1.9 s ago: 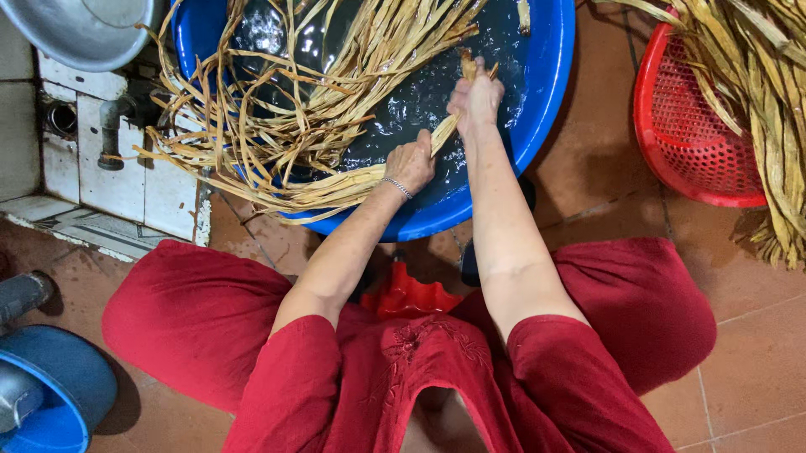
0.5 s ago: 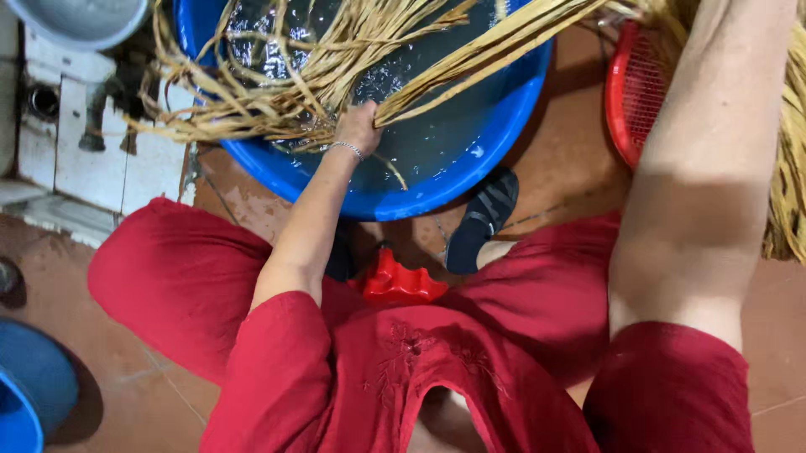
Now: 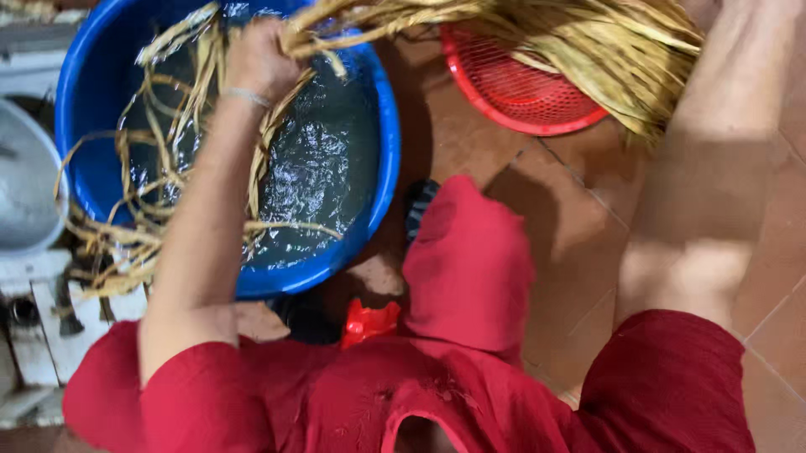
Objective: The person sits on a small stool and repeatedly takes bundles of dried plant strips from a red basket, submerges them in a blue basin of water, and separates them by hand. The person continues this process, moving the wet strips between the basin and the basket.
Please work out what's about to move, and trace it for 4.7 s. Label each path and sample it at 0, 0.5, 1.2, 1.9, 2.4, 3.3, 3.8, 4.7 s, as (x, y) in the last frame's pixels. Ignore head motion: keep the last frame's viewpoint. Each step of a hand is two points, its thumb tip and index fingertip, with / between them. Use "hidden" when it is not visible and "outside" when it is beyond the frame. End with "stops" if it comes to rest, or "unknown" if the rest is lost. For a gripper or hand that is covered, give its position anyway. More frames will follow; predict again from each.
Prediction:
thick bundle of tan plant strips: (428, 13) (628, 13) (589, 39) hidden hidden hidden hidden hidden
thin bunch of tan plant strips: hidden hidden hidden hidden (334, 124) (369, 84) (362, 52) (349, 69)
left hand: (315, 42)/(304, 31) outside (352, 174)/(354, 166) (304, 158)/(304, 153) (352, 175)/(339, 144) (345, 97)/(363, 94) (338, 69)/(351, 66) (321, 78)/(331, 74)

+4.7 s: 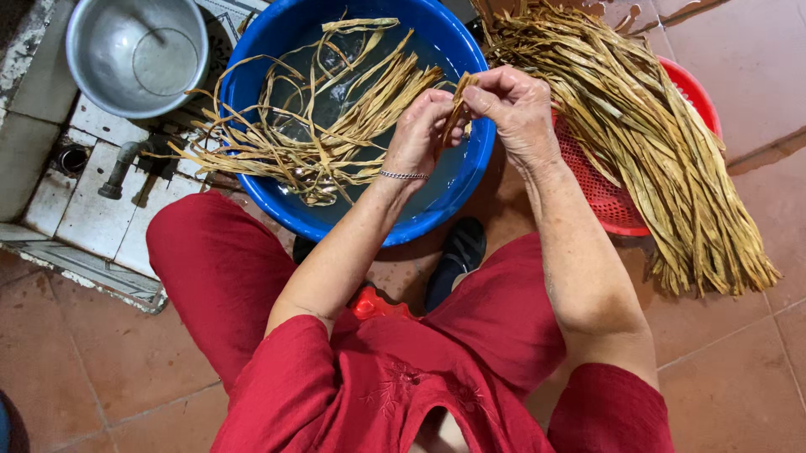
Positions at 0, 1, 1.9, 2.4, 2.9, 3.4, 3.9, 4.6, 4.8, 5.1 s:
thin bunch of tan plant strips: (453, 113) (525, 75) (538, 158) (540, 188) (533, 181) (474, 180) (480, 174) (507, 139) (497, 146) (503, 149)
left hand: (448, 103)/(454, 104) (518, 81)/(519, 109) (449, 190)/(446, 193) (385, 214)/(379, 214) (336, 212)/(336, 209) (422, 159)/(422, 157) (462, 149)/(468, 154) (477, 163)/(474, 171) (459, 174)/(457, 179) (423, 188)/(420, 192)
right hand: (469, 92)/(470, 86) (542, 49)/(523, 61) (729, 68)/(718, 78) unknown

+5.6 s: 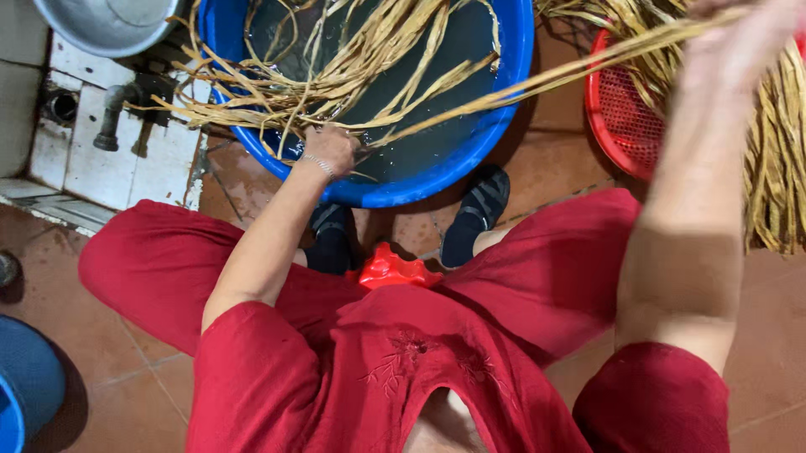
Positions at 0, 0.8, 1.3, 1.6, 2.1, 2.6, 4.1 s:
thin bunch of tan plant strips: (542, 83) (507, 107) (515, 106) (527, 76) (566, 37) (554, 85) (475, 45)
left hand: (352, 151)/(355, 140) (447, 70)/(442, 54) (465, 36)/(470, 39) (499, 53)/(510, 54) (544, 45)/(544, 63) (475, 143)/(470, 147) (447, 61)/(451, 54)
right hand: outside outside/(543, 12) outside/(536, 3) outside outside outside (478, 28)/(464, 40)

